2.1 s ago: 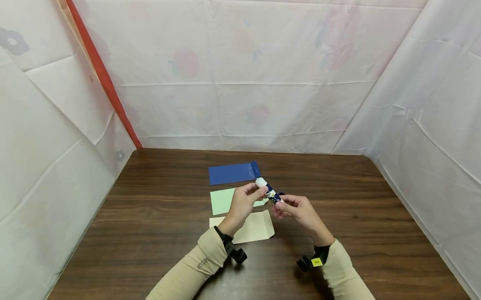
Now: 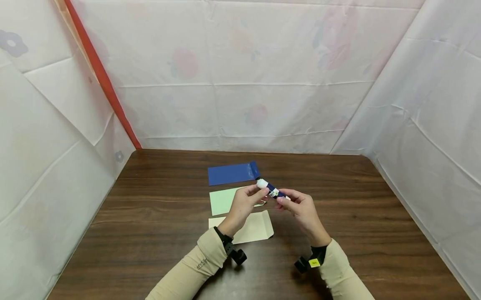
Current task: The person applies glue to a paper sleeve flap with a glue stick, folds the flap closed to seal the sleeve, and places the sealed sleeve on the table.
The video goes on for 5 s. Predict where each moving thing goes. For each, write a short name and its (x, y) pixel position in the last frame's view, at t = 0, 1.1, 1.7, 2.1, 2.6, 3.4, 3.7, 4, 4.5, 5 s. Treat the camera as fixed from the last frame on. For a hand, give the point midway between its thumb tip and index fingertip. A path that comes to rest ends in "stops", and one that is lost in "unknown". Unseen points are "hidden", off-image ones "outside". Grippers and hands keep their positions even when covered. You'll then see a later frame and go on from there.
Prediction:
blue and white glue stick: (273, 191) (278, 190) (279, 192) (278, 194) (276, 199) (273, 204) (271, 206) (270, 207) (268, 209) (265, 208)
left hand: (262, 190) (256, 197) (250, 197) (246, 203) (242, 215) (239, 229) stops
right hand: (271, 196) (277, 193) (277, 195) (276, 197) (274, 201) (269, 205) (267, 207) (264, 209) (260, 209) (257, 208)

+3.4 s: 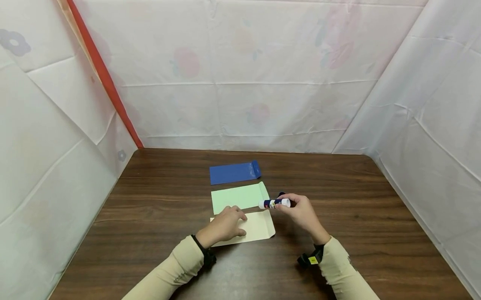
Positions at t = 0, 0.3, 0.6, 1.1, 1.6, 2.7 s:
blue and white glue stick: (274, 203) (273, 205) (271, 207) (269, 208) (267, 208) (268, 220)
right hand: (271, 204) (268, 206) (266, 208) (261, 209) (258, 208) (258, 221)

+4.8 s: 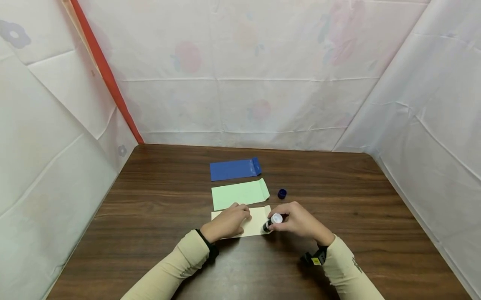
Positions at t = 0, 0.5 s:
blue and white glue stick: (272, 223) (268, 206)
right hand: (262, 224) (258, 208)

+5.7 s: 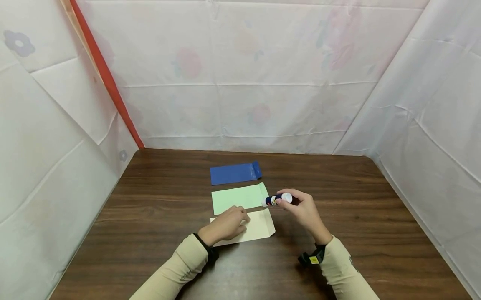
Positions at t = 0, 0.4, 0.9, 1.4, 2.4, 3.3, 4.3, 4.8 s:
blue and white glue stick: (277, 199) (277, 199) (277, 197) (283, 194) (294, 195) (292, 196) (287, 197) (288, 197)
left hand: (241, 226) (243, 226) (245, 225) (255, 220) (262, 223) (260, 226) (253, 227) (252, 224)
right hand: (272, 198) (271, 198) (272, 196) (278, 192) (288, 192) (286, 194) (281, 195) (282, 194)

